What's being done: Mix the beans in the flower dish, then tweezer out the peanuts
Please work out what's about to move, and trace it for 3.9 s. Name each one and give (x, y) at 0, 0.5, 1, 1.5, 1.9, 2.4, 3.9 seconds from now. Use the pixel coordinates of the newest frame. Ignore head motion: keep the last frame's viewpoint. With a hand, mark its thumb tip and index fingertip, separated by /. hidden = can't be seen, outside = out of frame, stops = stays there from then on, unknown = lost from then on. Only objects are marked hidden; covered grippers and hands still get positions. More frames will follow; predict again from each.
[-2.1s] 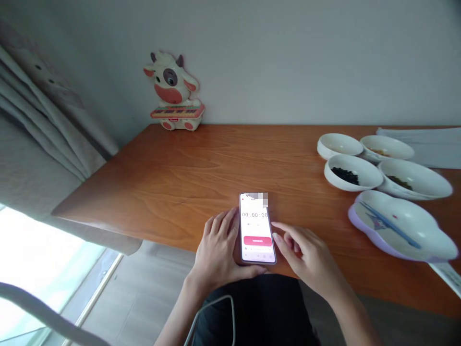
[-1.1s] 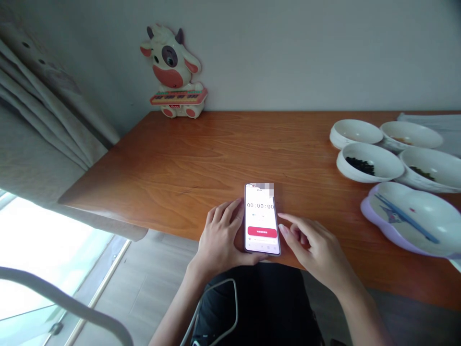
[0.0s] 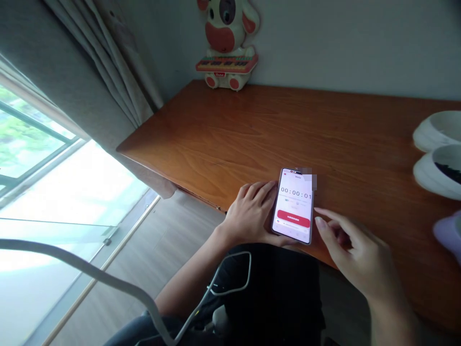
smartphone: (294, 206) (294, 206) (294, 206) (294, 206) (294, 206) (356, 255) outside
left hand: (298, 250)/(284, 186) (297, 244)/(283, 188) (297, 246)/(283, 188) (298, 247)/(284, 186) (305, 249)/(288, 189) (330, 290)/(352, 231) (365, 344)/(348, 310)
right hand: (318, 226)/(317, 214) (318, 229)/(315, 216) (320, 229)/(314, 218) (319, 223)/(315, 211) (321, 214)/(323, 202) (319, 270)/(394, 256) outside

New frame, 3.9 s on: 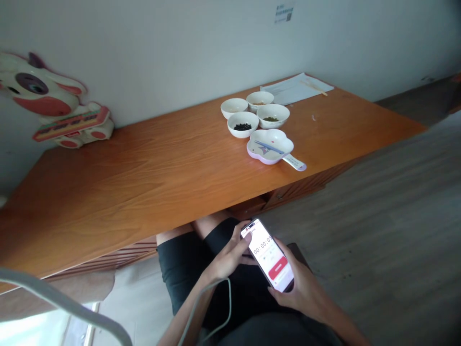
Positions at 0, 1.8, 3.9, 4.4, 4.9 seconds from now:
flower-shaped dish with handle: (270, 146) (270, 146) (270, 146) (270, 145) (209, 170)
left hand: (250, 232)/(253, 223) (201, 245)/(203, 254) unknown
right hand: (274, 286)/(272, 237) (239, 213)/(236, 208) (234, 215)/(232, 216) (257, 163)/(261, 156) (213, 188)/(211, 189)

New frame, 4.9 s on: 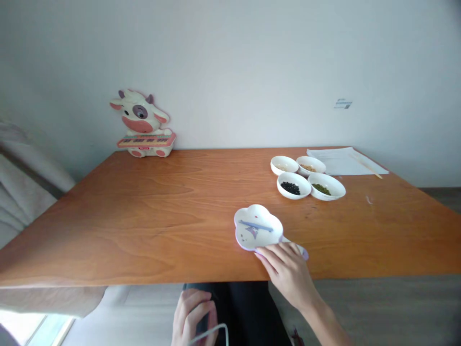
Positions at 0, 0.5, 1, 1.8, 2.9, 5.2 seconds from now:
flower-shaped dish with handle: (258, 228) (239, 231) stops
blue tweezers: (256, 226) (238, 228) (236, 228) (302, 222) stops
white bowl of black beans: (294, 185) (294, 185) (294, 185) (294, 185) (293, 186) (251, 183)
white mung bean bowl: (327, 186) (327, 186) (327, 186) (327, 186) (327, 186) (285, 210)
right hand: (262, 253)/(257, 252) (241, 237)/(239, 236) (241, 226)/(241, 231) (307, 226)/(304, 227) (290, 197)/(288, 197) (288, 217)/(288, 210)

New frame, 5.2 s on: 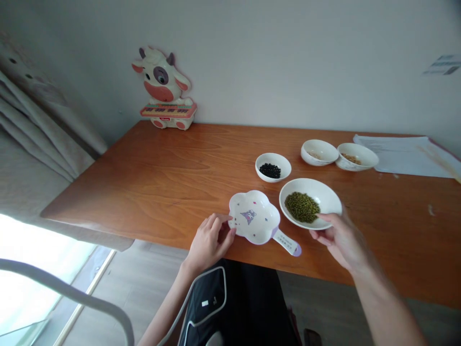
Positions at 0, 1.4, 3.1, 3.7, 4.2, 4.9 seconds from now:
flower-shaped dish with handle: (254, 216) (254, 216) (254, 216) (252, 215) (257, 212) (260, 204)
white mung bean bowl: (310, 204) (265, 205) (359, 194) stops
left hand: (232, 230)/(231, 221) (233, 230)/(232, 221) (233, 230)/(232, 221) (228, 227)/(228, 216) (223, 223)/(226, 215) (219, 221)/(222, 214)
right hand: (312, 212)/(313, 205) (275, 215)/(274, 197) (357, 211)/(392, 203) (281, 234)/(283, 252) (289, 235)/(293, 258) (295, 238)/(298, 261)

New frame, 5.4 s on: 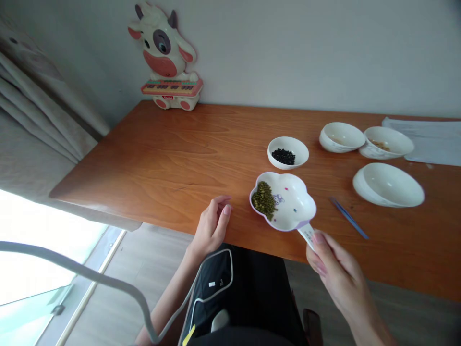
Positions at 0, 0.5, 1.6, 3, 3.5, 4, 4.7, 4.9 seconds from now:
flower-shaped dish with handle: (282, 201) (267, 200) (261, 198) (261, 202) stops
white soybean bowl: (387, 143) (387, 143) (387, 143) (385, 142) (445, 115) (321, 173) (286, 182) (282, 182)
left hand: (226, 208)/(229, 199) (227, 208)/(231, 198) (234, 212)/(235, 197) (243, 224)/(245, 216) stops
right hand: (309, 233)/(311, 258) (304, 234)/(306, 258) (291, 223)/(290, 244) (388, 136)/(386, 139) (452, 137)/(449, 123) (329, 185)/(327, 175) (302, 188)/(299, 158) (299, 188)/(295, 158)

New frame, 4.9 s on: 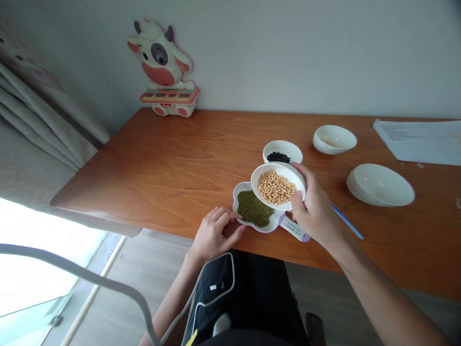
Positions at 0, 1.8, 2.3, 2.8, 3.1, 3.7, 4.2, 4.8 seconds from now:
white soybean bowl: (278, 185) (279, 184) (316, 168) (327, 168) stops
left hand: (242, 226)/(242, 220) (243, 227)/(242, 220) (242, 226)/(242, 220) (242, 226)/(243, 219) (243, 226)/(242, 219) (242, 226)/(242, 219) (243, 227)/(242, 219) (226, 216)/(227, 204)
right hand: (294, 191)/(289, 163) (293, 194)/(302, 165) (312, 181)/(319, 171) (323, 174)/(326, 171) (326, 172)/(319, 171) (329, 171)/(317, 174) (316, 205)/(316, 202) (293, 220)/(297, 237)

